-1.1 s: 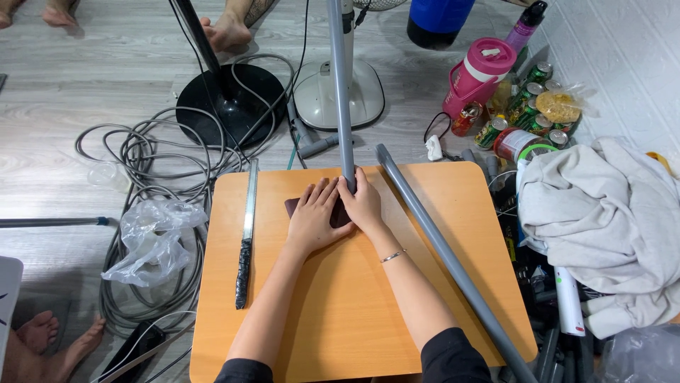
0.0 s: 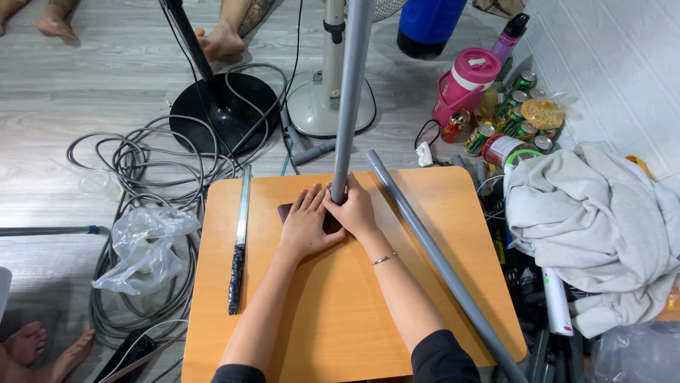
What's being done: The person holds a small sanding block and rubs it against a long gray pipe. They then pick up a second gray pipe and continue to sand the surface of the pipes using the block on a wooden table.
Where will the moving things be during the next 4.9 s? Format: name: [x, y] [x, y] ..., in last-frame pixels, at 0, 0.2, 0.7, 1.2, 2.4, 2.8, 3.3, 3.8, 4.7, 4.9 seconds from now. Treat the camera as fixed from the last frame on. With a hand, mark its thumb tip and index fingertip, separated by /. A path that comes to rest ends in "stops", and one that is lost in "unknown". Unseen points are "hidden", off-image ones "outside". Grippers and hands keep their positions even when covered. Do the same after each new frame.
long gray pipe: [350, 98] [379, 98] [311, 100] [329, 103] [335, 108] [352, 109] [314, 107] [326, 104] [313, 104] [317, 106]
left hand: [347, 233]/[328, 191] [347, 233]/[328, 189] [347, 232]/[325, 195] [348, 234]/[327, 193] [330, 222]/[319, 173] [328, 223]/[322, 176] [332, 222]/[321, 176] [329, 222]/[323, 176] [329, 219]/[320, 178] [330, 215]/[319, 183]
right hand: [325, 192]/[338, 185] [327, 190]/[337, 192] [317, 188]/[329, 194] [322, 182]/[339, 187] [320, 192]/[330, 194] [323, 189]/[335, 191] [325, 187]/[333, 192] [327, 187]/[336, 195] [322, 195]/[330, 197] [319, 192]/[328, 198]

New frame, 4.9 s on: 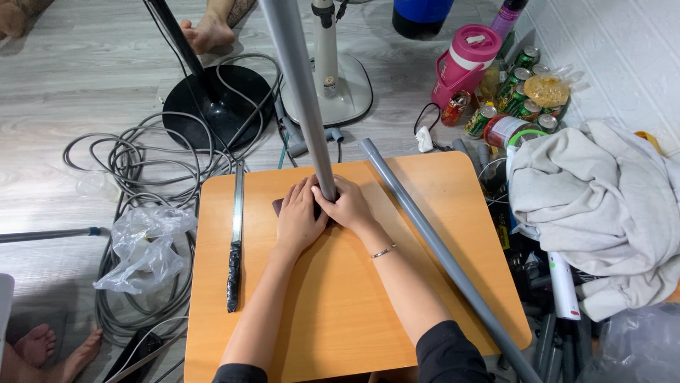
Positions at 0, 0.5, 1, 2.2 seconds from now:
long gray pipe: [305, 98] [283, 104] [354, 109] [311, 102]

